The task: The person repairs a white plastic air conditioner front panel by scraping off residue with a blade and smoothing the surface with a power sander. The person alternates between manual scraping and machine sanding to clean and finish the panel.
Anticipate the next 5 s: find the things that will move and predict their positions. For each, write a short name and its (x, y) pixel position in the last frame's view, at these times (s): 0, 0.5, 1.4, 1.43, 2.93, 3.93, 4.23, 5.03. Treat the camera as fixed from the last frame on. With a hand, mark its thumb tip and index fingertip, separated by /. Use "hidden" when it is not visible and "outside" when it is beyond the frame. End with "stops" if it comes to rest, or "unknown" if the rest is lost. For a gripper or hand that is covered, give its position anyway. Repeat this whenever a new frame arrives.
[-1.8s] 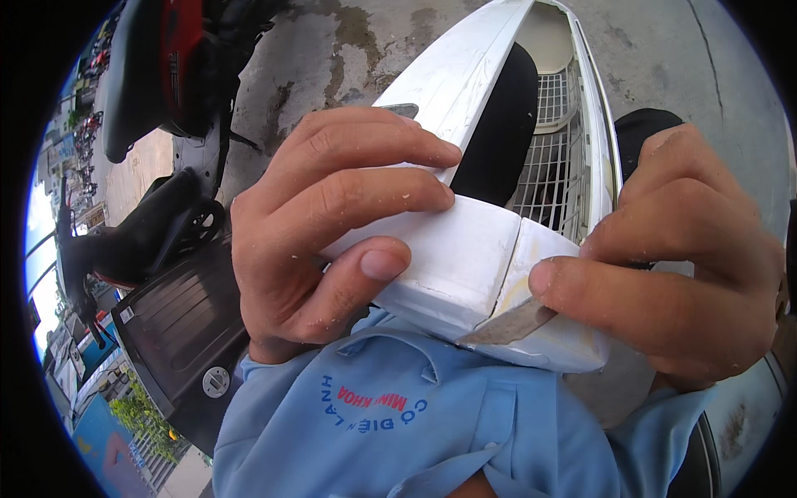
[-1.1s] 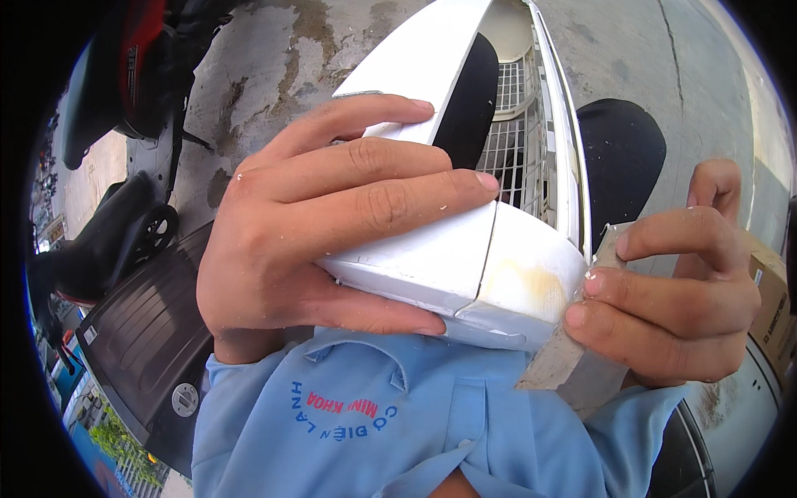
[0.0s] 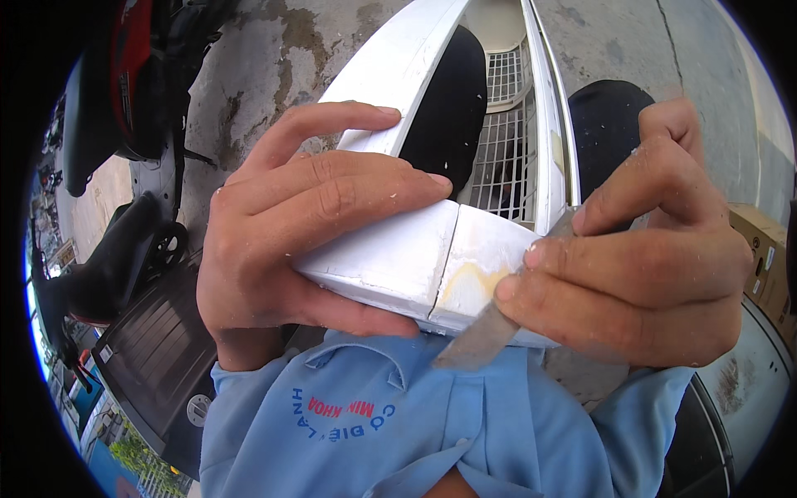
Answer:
white plastic air conditioner front panel: (473, 168) (469, 168) (589, 148) (595, 154) (446, 119) (438, 136) stops
flat metal scraping blade: (498, 317) (626, 296) (739, 181) (741, 185) (556, 198) (503, 225) (490, 226) (490, 225)
left hand: (410, 347)/(422, 184) (412, 325)/(420, 169) (619, 83)/outside (627, 113)/outside (466, 221)/(479, 172) (459, 217)/(441, 170) (450, 220)/(437, 172) (443, 225)/(433, 174)
right hand: (544, 313)/(538, 300) (642, 294)/(637, 268) (735, 183)/(734, 177) (734, 187)/(734, 181) (548, 199)/(546, 195) (497, 216)/(505, 227) (501, 206)/(501, 225) (475, 218)/(487, 231)

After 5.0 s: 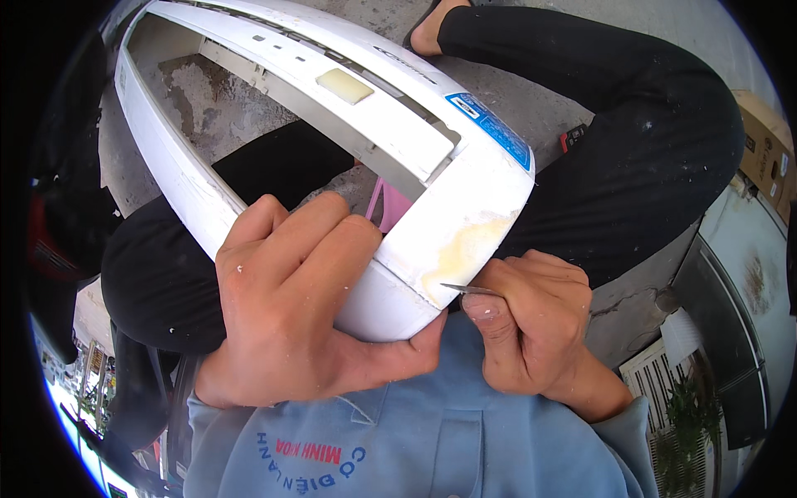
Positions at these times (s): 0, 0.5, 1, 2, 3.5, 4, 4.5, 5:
white plastic air conditioner front panel: (336, 162) (314, 165) (290, 169) (321, 169) (326, 177) (329, 176) (260, 112) (197, 113)
flat metal scraping blade: (473, 290) (511, 226) (554, 231) (533, 250) (532, 230) (549, 241) (555, 196) (528, 222)
left hand: (403, 310)/(355, 250) (400, 306)/(347, 262) (405, 319)/(358, 273) (415, 319)/(359, 275) (411, 312)/(367, 262) (415, 315)/(369, 265) (411, 314)/(364, 268) (418, 269)/(356, 220)
right hand: (446, 296)/(472, 290) (476, 265)/(488, 272) (507, 276)/(535, 287) (499, 284)/(534, 300) (500, 275)/(528, 296) (522, 276)/(549, 295) (550, 227)/(576, 262) (539, 259)/(553, 198)

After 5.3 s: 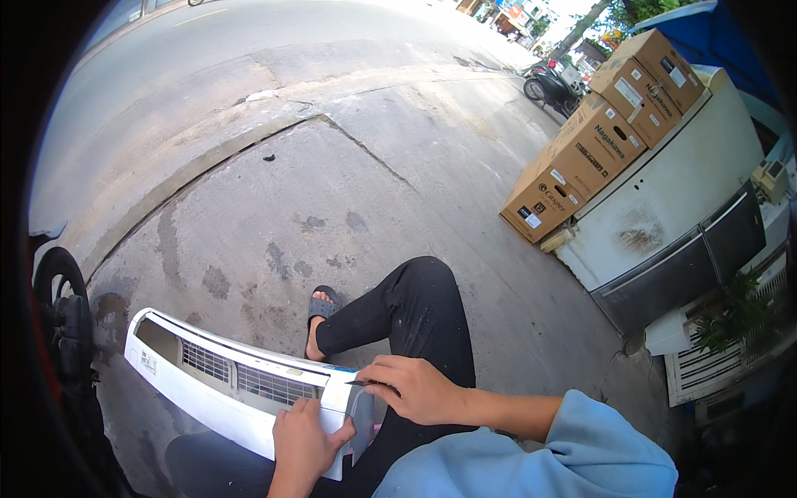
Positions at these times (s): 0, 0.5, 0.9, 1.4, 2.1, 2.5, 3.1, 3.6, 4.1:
white plastic air conditioner front panel: (243, 392) (266, 404) (290, 409) stops
flat metal scraping blade: (361, 382) (359, 387) (375, 401) (366, 398) (363, 386) (361, 400) (362, 379) (353, 400) (354, 388)
left hand: (349, 427)/(316, 420) (356, 438)/(325, 424) (358, 446)/(327, 426) (357, 444)/(327, 425) (357, 446)/(327, 422) (357, 444)/(328, 422) (357, 443)/(328, 420) (355, 442)/(325, 414) (357, 448)/(327, 419)
right hand: (370, 389)/(362, 378) (371, 386)/(357, 381) (396, 402)/(367, 392) (386, 402)/(361, 396) (383, 395)/(360, 391) (378, 397)/(358, 393) (376, 384)/(360, 378) (366, 392)/(352, 387) (366, 392)/(353, 387)

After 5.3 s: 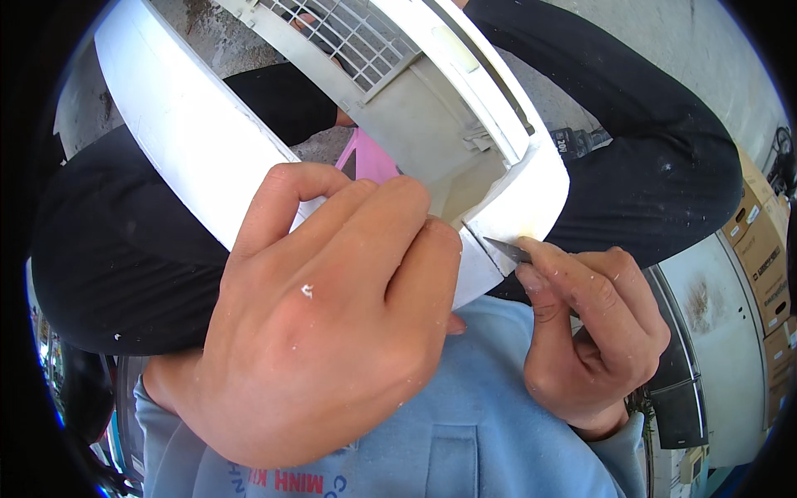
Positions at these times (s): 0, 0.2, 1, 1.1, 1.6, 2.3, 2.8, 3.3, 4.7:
white plastic air conditioner front panel: (342, 124) (345, 119) (366, 100) (387, 107) (369, 102) (352, 115) (346, 117) (352, 130) (342, 134)
flat metal scraping blade: (511, 250) (502, 251) (623, 222) (622, 280) (605, 282) (577, 283) (574, 266) (569, 246) (543, 225)
left hand: (426, 333)/(427, 243) (428, 335)/(427, 244) (483, 351)/(394, 279) (510, 347)/(417, 296) (498, 335)/(391, 291) (477, 311)/(394, 276) (491, 340)/(416, 265) (485, 359)/(396, 271) (428, 256)/(430, 222)
right hand: (540, 260)/(537, 243) (539, 261)/(538, 239) (620, 237)/(633, 212) (606, 279)/(640, 241) (533, 273)/(541, 236) (529, 287)/(514, 288) (560, 275)/(562, 275) (586, 253)/(585, 222) (565, 220)/(559, 190)

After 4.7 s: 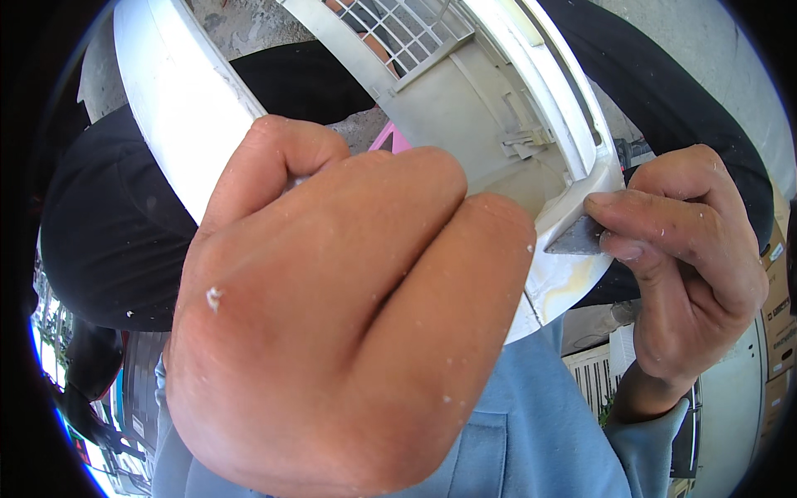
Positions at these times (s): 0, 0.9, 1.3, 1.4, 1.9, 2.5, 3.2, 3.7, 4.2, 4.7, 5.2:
white plastic air conditioner front panel: (380, 118) (387, 118) (386, 118) (378, 116) (386, 121) (376, 130) (379, 117) (394, 107) (369, 115) (377, 106) (392, 96)
flat metal scraping blade: (579, 238) (578, 264) (567, 237) (571, 245) (577, 259) (560, 275) (563, 266) (569, 249) (567, 280) (554, 263) (685, 284)
left hand: (457, 255)/(465, 221) (467, 254)/(465, 227) (458, 239)/(457, 219) (461, 243)/(458, 224) (473, 250)/(479, 226) (459, 271)/(465, 240) (453, 259)/(462, 224) (495, 259)/(508, 218) (452, 249)/(463, 214) (474, 238)/(477, 214) (492, 286)/(465, 227)
right hand: (602, 235)/(600, 204) (595, 269)/(600, 236) (590, 249)/(596, 217) (594, 256)/(600, 227) (587, 271)/(599, 239) (577, 287)/(585, 254) (583, 279)/(592, 240) (582, 270)/(597, 232) (579, 295)/(588, 262) (581, 278)/(589, 247) (707, 280)/(698, 251)

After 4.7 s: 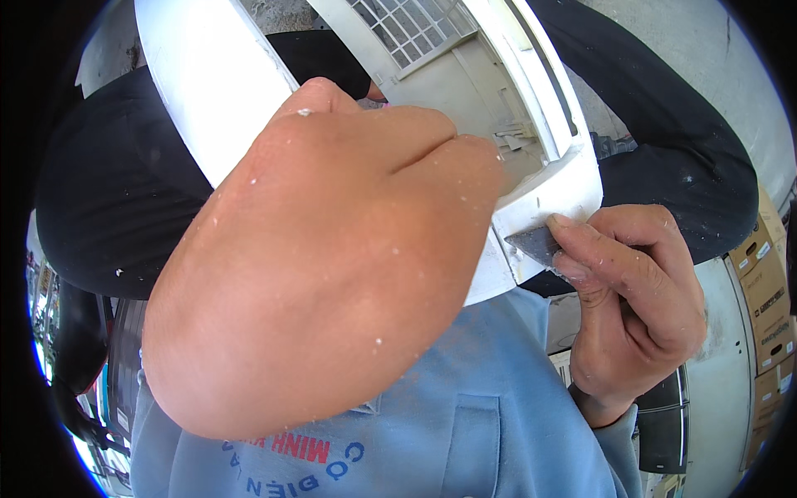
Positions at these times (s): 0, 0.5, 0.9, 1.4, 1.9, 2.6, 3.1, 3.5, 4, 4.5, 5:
white plastic air conditioner front panel: (380, 93) (392, 85) (397, 88) (392, 92) (395, 77) (350, 19) outside (565, 461) (465, 400) (344, 441) (297, 398)
flat metal scraping blade: (537, 244) (663, 270) (629, 256) (555, 265) (598, 199) (705, 181) (671, 354) (645, 385) (536, 317) (722, 278) (625, 325)
left hand: (463, 215)/(466, 194) (478, 264)/(455, 207) (486, 227)/(472, 212) (447, 259)/(467, 195) (447, 319)/(422, 234) (455, 270)/(427, 185) unknown
right hand: (562, 259)/(569, 230) (684, 266)/(676, 241) (603, 257)/(614, 221) (535, 269)/(563, 281) (576, 228)/(585, 270) (682, 178)/(664, 184) (676, 346)/(674, 327) (616, 398)/(666, 363) (506, 312)/(530, 292) (703, 282)/(683, 233) (606, 333)/(603, 301)

